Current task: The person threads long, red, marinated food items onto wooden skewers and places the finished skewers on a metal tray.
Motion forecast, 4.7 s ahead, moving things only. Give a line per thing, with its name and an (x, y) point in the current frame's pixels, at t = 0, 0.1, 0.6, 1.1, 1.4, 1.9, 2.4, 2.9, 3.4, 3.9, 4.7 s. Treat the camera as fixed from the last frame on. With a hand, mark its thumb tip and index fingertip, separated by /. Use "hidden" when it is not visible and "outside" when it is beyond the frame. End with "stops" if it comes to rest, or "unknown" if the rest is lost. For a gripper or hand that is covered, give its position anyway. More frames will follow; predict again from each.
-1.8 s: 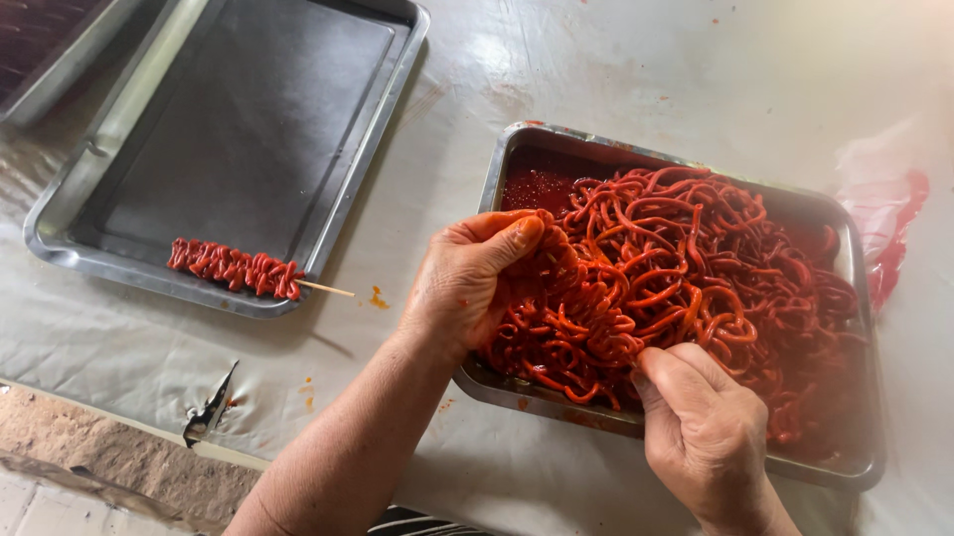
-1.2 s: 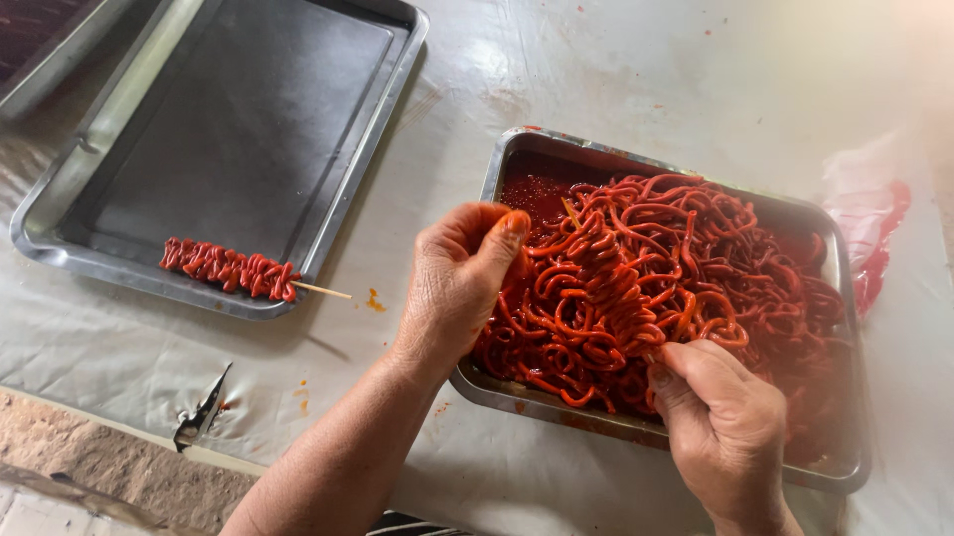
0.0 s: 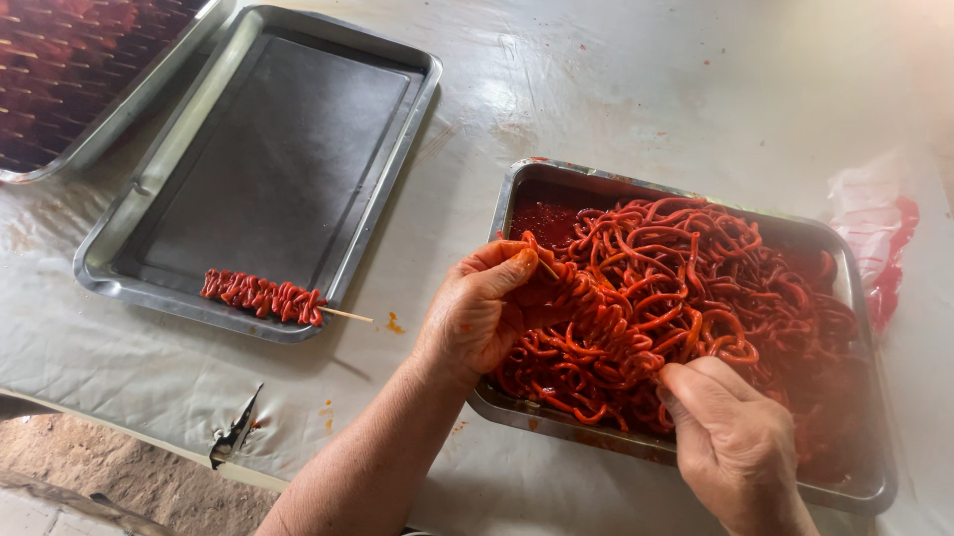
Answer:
skewer loaded with red marinated intestines: (593, 310) (595, 309) (597, 319) (588, 316) (592, 318) (615, 303) (607, 307) (605, 312) (600, 315) (599, 310) (598, 319)
left hand: (527, 251)/(541, 249) (534, 255)/(548, 252) (534, 266)/(548, 246) (516, 248)/(524, 235) (521, 254)/(524, 236) (540, 260)/(528, 236) (529, 253)/(546, 237) (519, 244)/(540, 239) (523, 249)/(529, 242) (523, 252)/(527, 239) (538, 272)/(550, 256)

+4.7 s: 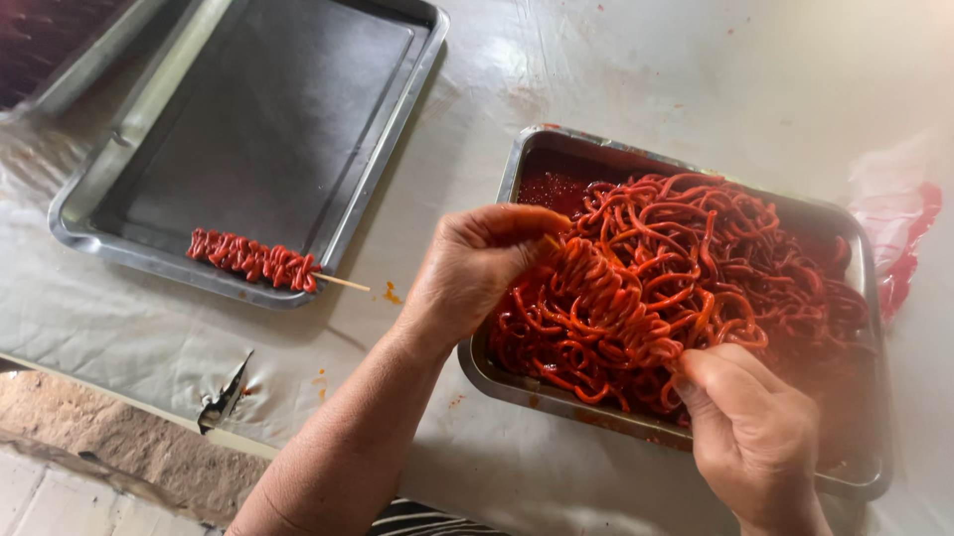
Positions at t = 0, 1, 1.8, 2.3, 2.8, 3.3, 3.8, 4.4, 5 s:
skewer loaded with red marinated intestines: (611, 298) (608, 295) (611, 282) (603, 273) (600, 270) (600, 282) (491, 267) (235, 208) (251, 242)
left hand: (552, 244)/(565, 227) (548, 227)/(554, 219) (598, 269)/(610, 241) (600, 272)/(602, 246) (619, 307)/(630, 282) (588, 323)/(622, 278) (565, 353)/(561, 330) (601, 348)/(605, 315) (584, 340)/(592, 299)
right hand: (682, 376)/(684, 367) (661, 368)/(668, 362) (649, 366)/(655, 355) (666, 366)/(667, 344) (672, 373)/(667, 349) (662, 395)/(653, 365) (569, 380)/(551, 368) (328, 237)/(327, 243) (365, 260)/(346, 263)

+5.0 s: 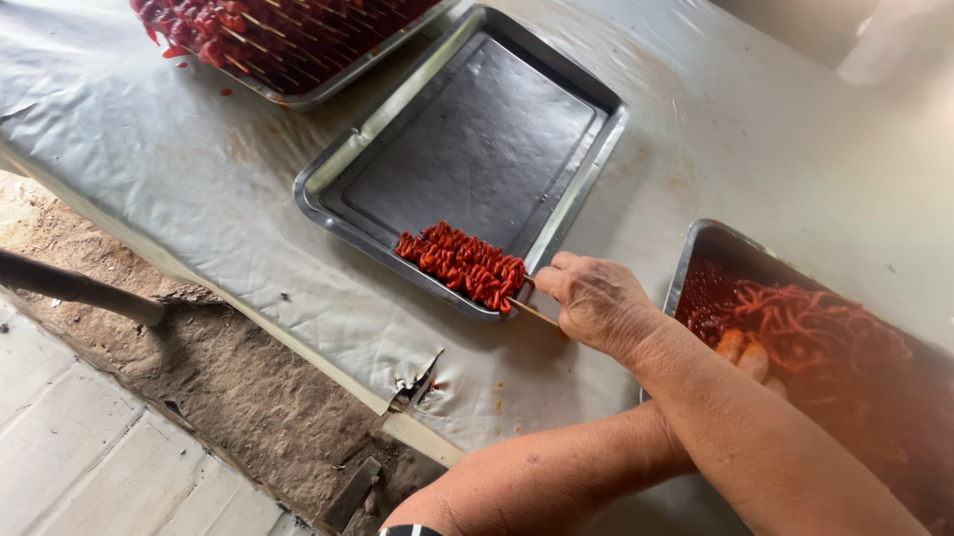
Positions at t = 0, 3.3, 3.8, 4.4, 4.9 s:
right hand: (579, 298)/(555, 295) outside outside outside outside

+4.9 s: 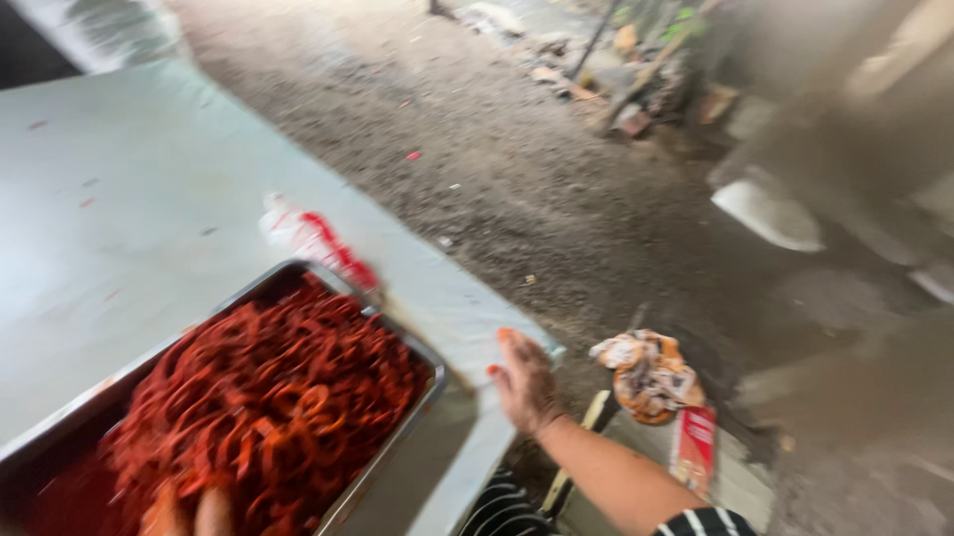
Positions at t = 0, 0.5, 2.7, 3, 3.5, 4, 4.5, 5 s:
thin wooden skewer: (433, 329) (433, 329) (433, 329) (433, 329) (433, 329) (433, 329) (453, 351) (518, 418)
left hand: (294, 488)/(240, 427) outside/(223, 483) (311, 467)/(238, 429) (248, 531)/(166, 494) (260, 530)/(172, 490) outside/(178, 496) (258, 526)/(178, 496) outside
right hand: (492, 364)/(503, 329) (508, 392)/(520, 355) (501, 386)/(511, 349) (509, 389)/(522, 349) (496, 378)/(497, 355) (470, 355)/(464, 347) (495, 377)/(469, 358) (548, 427)/(533, 421)

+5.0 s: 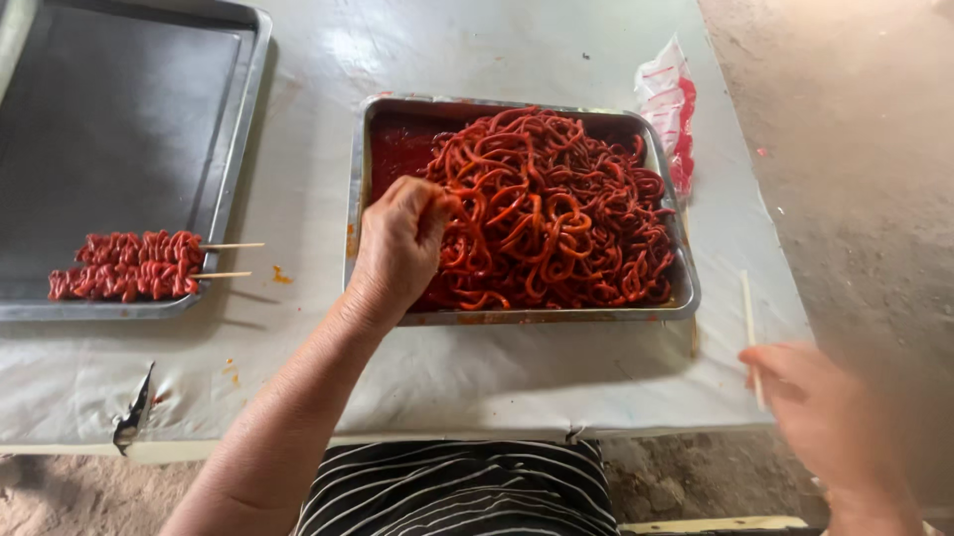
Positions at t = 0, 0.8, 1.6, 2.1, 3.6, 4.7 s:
thin wooden skewer: (751, 337) (682, 344) (589, 115) (611, 91) (639, 92) (488, 175)
long red marinated intestine strand: (455, 208) (522, 176) (482, 247) (474, 215) (505, 257) (458, 204)
left hand: (453, 201)/(441, 205) (493, 157)/(533, 109) (454, 279)/(466, 282) (482, 197)/(485, 194) (462, 266)/(471, 286) (445, 176)/(458, 172)
right hand: (765, 377)/(752, 361) (666, 357)/(658, 349) (597, 175)/(599, 164) (624, 161)/(624, 153) (645, 163)/(636, 152) (544, 224)/(531, 209)

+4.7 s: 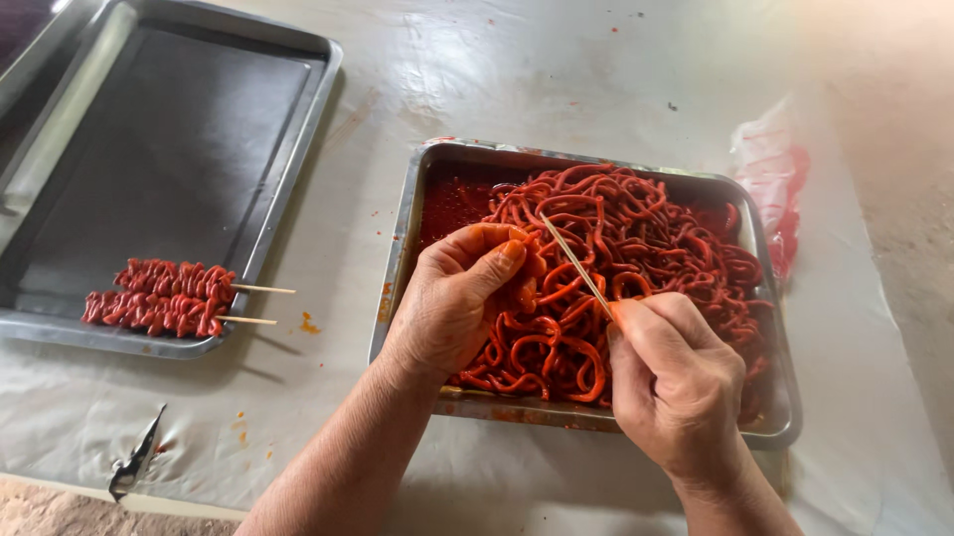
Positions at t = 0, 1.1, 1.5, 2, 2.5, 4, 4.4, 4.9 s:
thin wooden skewer: (578, 268) (561, 288) (564, 288) (561, 282) (547, 280) (542, 303) (544, 303) (549, 305)
long red marinated intestine strand: (525, 275) (516, 278) (519, 269) (528, 274) (516, 258) (499, 275) (500, 278) (503, 289)
left hand: (516, 244)/(530, 239) (503, 240)/(518, 235) (515, 247)/(528, 238) (543, 263)/(552, 255) (482, 234)/(506, 224) (478, 248)/(483, 227) (489, 257)/(489, 233) (484, 250)/(505, 279)
right hand: (626, 321)/(616, 304) (615, 337)/(603, 322) (614, 338)/(603, 323) (599, 333)/(595, 320) (593, 332)/(588, 322) (587, 338)/(577, 327) stops

